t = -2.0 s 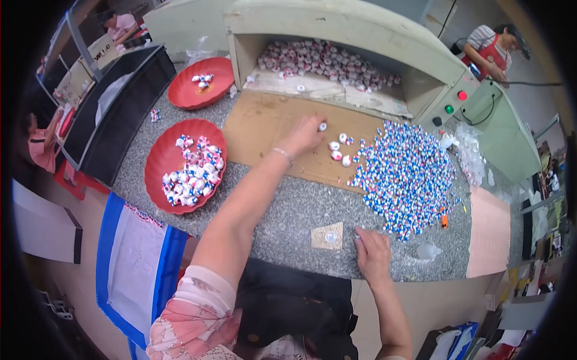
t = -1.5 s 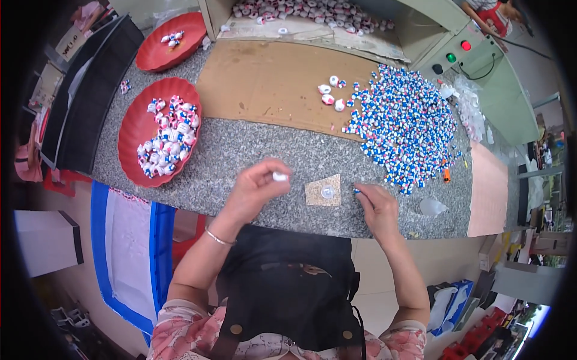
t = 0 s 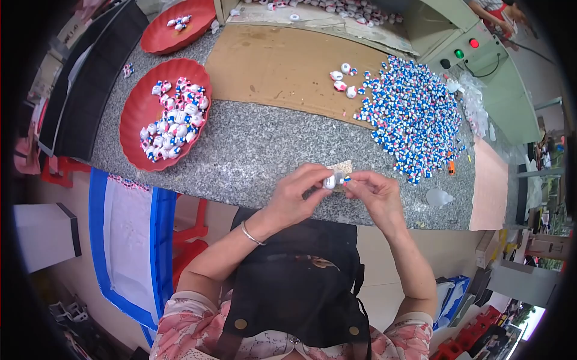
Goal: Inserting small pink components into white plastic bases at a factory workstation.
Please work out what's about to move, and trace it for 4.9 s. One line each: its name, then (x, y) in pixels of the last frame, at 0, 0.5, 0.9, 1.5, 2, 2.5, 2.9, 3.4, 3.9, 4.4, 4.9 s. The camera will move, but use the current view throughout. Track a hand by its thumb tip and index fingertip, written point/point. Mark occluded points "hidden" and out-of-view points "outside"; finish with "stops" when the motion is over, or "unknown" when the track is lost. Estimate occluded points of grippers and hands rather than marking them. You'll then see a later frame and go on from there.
white and pink toy head: (329, 182) (335, 205) (232, 130) hidden hidden hidden hidden hidden hidden hidden hidden
small blue and pink toy body: (345, 180) (344, 204) (242, 123) hidden hidden hidden hidden hidden hidden hidden hidden
white and pink toy head: (340, 86) (340, 86) (340, 86) (337, 89) (300, 172) (304, 181) (315, 178) (334, 199) (298, 177) hidden hidden
small blue and pink toy body: hidden hidden hidden hidden (372, 191) (341, 177) (345, 177) (345, 198) (307, 176) hidden hidden
left hand: (326, 190)/(331, 173) (330, 203)/(344, 199) (234, 139)/(239, 119) (338, 94)/(342, 82) (300, 179)/(304, 165) (302, 191)/(308, 172) (317, 190)/(320, 171) (330, 205)/(342, 191) (292, 181)/(299, 170) (232, 96)/(232, 78) (338, 90)/(340, 84)
right hand: (347, 185)/(344, 180) (342, 208)/(341, 201) (396, 177)/(393, 167) (377, 194)/(376, 190) (374, 193)/(375, 187) (349, 180)/(345, 176) (350, 181)/(348, 173) (347, 203)/(343, 196) (360, 185)/(358, 175) (385, 156)/(382, 153) (386, 160)/(382, 158)

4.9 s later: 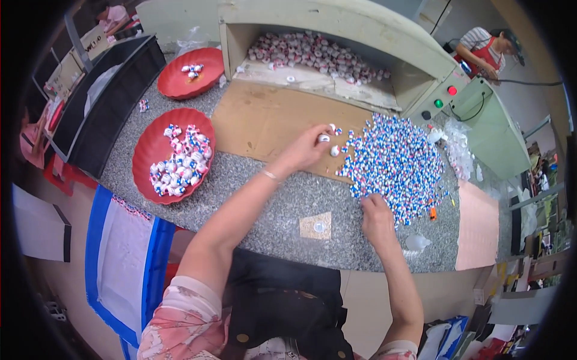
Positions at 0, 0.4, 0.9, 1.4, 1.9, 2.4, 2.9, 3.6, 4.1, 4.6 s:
white and pink toy head: (324, 138) (287, 227) (295, 229) (289, 228) (298, 226) (309, 245) (227, 185) (159, 141) stops
small blue and pink toy body: hidden (354, 226) (348, 233) (325, 228) (326, 222) (318, 244) (235, 183) (154, 142) stops
white and pink toy head: (334, 151) (334, 151) (334, 151) (334, 151) (334, 151) (334, 151) (334, 151) (336, 147) (283, 217) (301, 221)
left hand: (325, 146)/(327, 140) (283, 233)/(292, 219) (293, 237)/(301, 220) (290, 239)/(296, 221) (299, 235)/(303, 220) (310, 247)/(323, 241) (230, 189)/(233, 176) (338, 153)/(340, 146) (284, 222)/(290, 211) (299, 229)/(305, 214)
right hand: (368, 209)/(364, 207) (360, 230)/(355, 222) (357, 239)/(354, 233) (333, 232)/(331, 227) (331, 226)/(329, 221) (320, 249)/(317, 245) (359, 203)/(357, 195) (365, 220)/(358, 215) (360, 198)/(354, 192) (350, 237)/(345, 228)

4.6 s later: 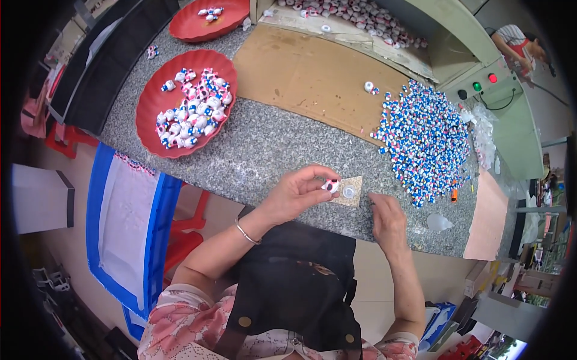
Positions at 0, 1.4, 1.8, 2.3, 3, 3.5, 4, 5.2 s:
white and pink toy head: (331, 186) (325, 193) (345, 203) (329, 209) hidden hidden hidden hidden
small blue and pink toy body: (371, 200) (355, 190) (354, 203) (336, 209) hidden hidden hidden hidden
white and pink toy head: (369, 86) (369, 86) (369, 86) (369, 86) (369, 86) (364, 115) (317, 197) (344, 207)
small blue and pink toy body: hidden hidden hidden hidden hidden (385, 192) (384, 192) (354, 208)
left hand: (328, 194)/(336, 178) (325, 205)/(331, 186) (340, 211)/(349, 197) (328, 211)/(339, 207) (341, 99)/(345, 87) (365, 126)/(367, 114) (313, 208)/(324, 187) (339, 211)/(353, 200)
right hand: (375, 207)/(371, 198) (361, 194)/(359, 189) (357, 207)/(355, 201) (341, 212)/(339, 205) (380, 160)/(380, 159) (388, 204)/(385, 196) (386, 196)/(385, 189) (357, 210)/(353, 205)

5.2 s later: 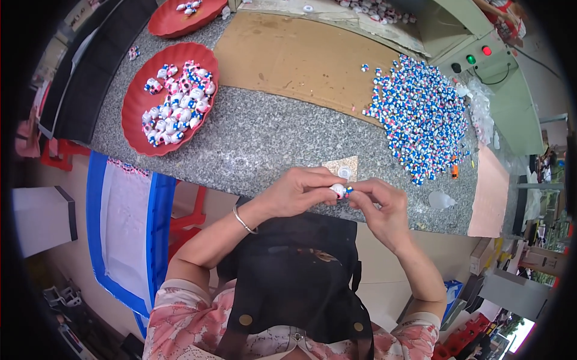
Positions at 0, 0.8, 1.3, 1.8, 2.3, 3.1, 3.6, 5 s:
bunch of white and pink toy heads: hidden hidden hidden (332, 0) (329, 1) (303, 46) (304, 55) (296, 97)
left hand: (333, 195)/(346, 183) (195, 124)/(196, 104) (246, 33)/(249, 16) (269, 3)/outside outside (299, 5)/(300, 15) (300, 12)/(301, 17) (274, 39)/(281, 40)
right hand: (351, 193)/(347, 188) (304, 133)/(300, 110) (385, 32)/(390, 31) (408, 32)/(410, 29) outside/(365, 2) (313, 10)/(310, 14) (340, 30)/(335, 30) (364, 92)/(362, 83)

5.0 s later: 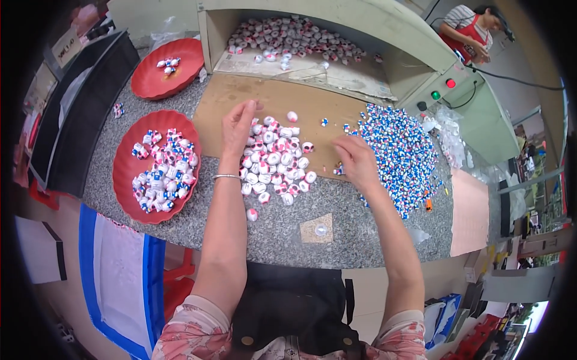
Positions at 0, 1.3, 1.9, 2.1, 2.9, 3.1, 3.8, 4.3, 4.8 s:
white and pink toy head: (252, 214) (252, 214) (252, 214) (246, 214) (275, 243) (276, 244) (299, 232) (304, 230) (311, 248)
small blue and pink toy body: hidden (351, 244) (350, 241) (345, 241) (327, 232) (321, 226) (325, 228) (323, 228) (320, 247)
left hand: (250, 103)/(257, 102) (254, 116)/(255, 110) (255, 220)/(243, 204) (252, 218)/(242, 207) (271, 250)/(278, 234) (273, 251)/(278, 233) (300, 245)/(306, 226) (304, 239)/(307, 223) (311, 252)/(322, 242)
right hand: (335, 148)/(333, 140) (354, 249)/(354, 242) (353, 246)/(350, 239) (350, 247)/(348, 241) (333, 234)/(329, 229) (332, 231)/(325, 227) (331, 230)/(329, 225) (328, 231)/(325, 226) (323, 251)/(320, 244)

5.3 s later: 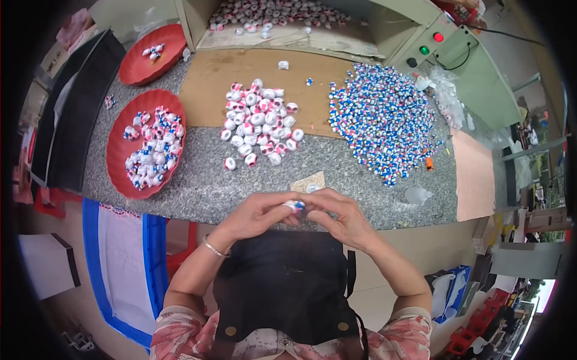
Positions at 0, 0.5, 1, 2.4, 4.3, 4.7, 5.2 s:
white and pink toy head: (229, 163) (229, 163) (239, 173) (305, 198) hidden hidden hidden
small blue and pink toy body: hidden hidden (353, 193) (316, 195) hidden hidden hidden
white and pink toy head: (251, 159) (251, 159) (251, 159) (251, 159) (252, 195) (269, 201) (294, 193)
small blue and pink toy body: hidden hidden hidden hidden (346, 198) (318, 187) (321, 187)
left hand: (288, 208)/(300, 201) (176, 172)/(169, 156) (248, 182)/(249, 162) (302, 206)/(304, 190) (249, 202)/(254, 183) (269, 213)/(271, 189) (296, 203)/(297, 185)
right hand: (316, 209)/(309, 199) (369, 163)/(368, 159) (353, 195)/(354, 188) (321, 197)/(317, 193) (351, 201)/(348, 194) (326, 191)/(320, 186) (324, 191)/(322, 185)

